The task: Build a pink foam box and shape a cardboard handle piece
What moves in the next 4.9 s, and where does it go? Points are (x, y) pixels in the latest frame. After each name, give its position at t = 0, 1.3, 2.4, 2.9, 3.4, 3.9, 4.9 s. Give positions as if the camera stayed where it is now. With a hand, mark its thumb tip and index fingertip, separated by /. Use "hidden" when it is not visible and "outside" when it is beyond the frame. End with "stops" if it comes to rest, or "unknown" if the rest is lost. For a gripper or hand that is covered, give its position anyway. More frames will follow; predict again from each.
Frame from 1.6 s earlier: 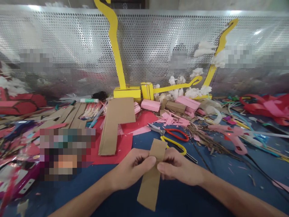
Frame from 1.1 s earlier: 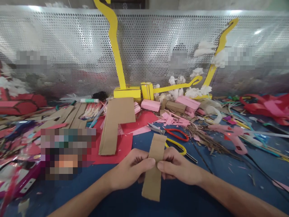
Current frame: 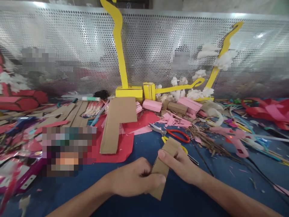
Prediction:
small cardboard strip: (163, 168) (151, 150) (151, 151) (151, 150) (151, 150) (150, 151) (149, 148)
left hand: (166, 179)/(147, 191) (147, 154)/(142, 154) (147, 151)/(149, 153) (146, 151)/(148, 152) (145, 152)/(148, 154) (143, 152)/(145, 152) (145, 148)/(147, 151)
right hand: (159, 152)/(166, 162) (160, 147)/(159, 148) (157, 150)/(154, 151) (157, 151)/(155, 151) (159, 151)/(156, 152) (157, 151)/(154, 150) (153, 148)/(152, 152)

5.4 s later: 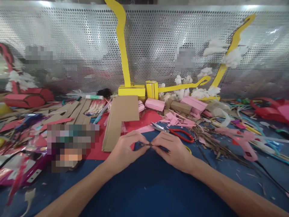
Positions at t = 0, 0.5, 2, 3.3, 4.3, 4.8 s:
small cardboard strip: (150, 145) (151, 145) (147, 138) (150, 146) (148, 148) (151, 150)
L-shaped cardboard sheet: (120, 117) (120, 117) (120, 117) (120, 117) (125, 119) (125, 115)
left hand: (148, 146)/(148, 147) (149, 147)/(150, 148) (142, 137)/(143, 138) (144, 137)/(145, 149) (120, 123)/(113, 115) (116, 116)/(114, 115)
right hand: (154, 146)/(152, 149) (155, 146)/(152, 147) (153, 144)/(155, 145) (152, 154)/(157, 160) (152, 153)/(147, 145) (164, 133)/(161, 134)

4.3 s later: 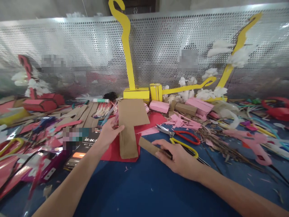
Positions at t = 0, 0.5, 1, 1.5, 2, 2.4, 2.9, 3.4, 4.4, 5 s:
small cardboard strip: (154, 149) (156, 152) (155, 146) (151, 137) (149, 139) (141, 137) (148, 141) (148, 142) (144, 139) (143, 142)
L-shaped cardboard sheet: (131, 121) (131, 117) (132, 115) (135, 109) (139, 116) (125, 112) (131, 114) (134, 109) (126, 111) (127, 108)
left hand: (126, 125)/(119, 118) (122, 118)/(121, 117) (127, 120)/(124, 120) (138, 126)/(132, 115) (144, 130)/(143, 125) (132, 124)/(129, 119) (142, 128)/(143, 126) (148, 133)/(150, 130) (142, 130)/(143, 126) (140, 128)/(139, 124)
right hand: (158, 154)/(153, 147) (169, 134)/(166, 136) (162, 151)/(156, 145) (160, 139)/(161, 144) (158, 144)/(155, 136) (153, 155)/(149, 141) (151, 160)/(152, 135) (153, 154)/(152, 142) (155, 155)/(152, 135) (154, 154)/(151, 155)

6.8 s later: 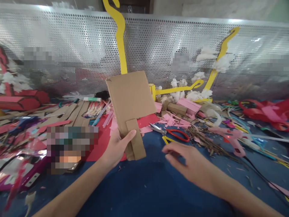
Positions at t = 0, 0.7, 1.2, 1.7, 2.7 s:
small cardboard strip: (136, 139) (134, 141) (132, 141) (132, 141) (134, 151)
L-shaped cardboard sheet: (130, 107) (136, 107) (134, 107) (134, 107) (146, 115)
thin black-handled metal tool: (190, 156) (190, 156) hidden hidden (151, 126)
left hand: (137, 130)/(137, 126) (138, 133)/(135, 126) (137, 132)/(133, 126) (135, 131)/(133, 126) (140, 140)/(139, 133)

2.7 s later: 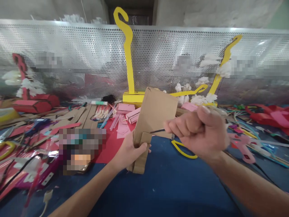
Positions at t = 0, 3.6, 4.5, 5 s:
small cardboard strip: (142, 154) (141, 153) (146, 170) (146, 170)
L-shaped cardboard sheet: (154, 119) (150, 114) (160, 139) (159, 141)
thin black-handled metal tool: (163, 130) (145, 140) (148, 135) (149, 133)
left hand: (148, 143)/(147, 136) (148, 145)/(146, 136) (147, 133)/(140, 140) (146, 136)/(135, 144)
right hand: (210, 104)/(208, 132) (163, 154)/(176, 170) (166, 105)/(168, 123) (165, 106)/(164, 130)

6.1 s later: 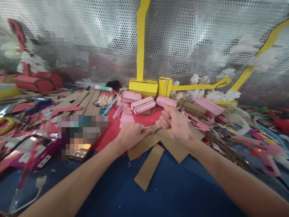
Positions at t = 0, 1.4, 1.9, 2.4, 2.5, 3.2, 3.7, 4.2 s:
L-shaped cardboard sheet: (166, 138) (166, 139) (179, 132) (166, 139) (166, 140) (167, 138) stops
thin black-handled metal tool: (156, 125) (167, 122) (164, 124) (164, 124) (166, 126) (166, 127) (167, 127) (170, 130)
left hand: (151, 129)/(140, 136) (151, 125)/(144, 132) (152, 125)/(145, 133) (154, 126)/(142, 136) stops
right hand: (161, 104)/(173, 119) (160, 108)/(170, 127) (159, 109)/(167, 129) (157, 109)/(168, 130) (158, 109)/(169, 130) (158, 113)/(169, 134) (159, 113)/(170, 134) (161, 115)/(172, 136)

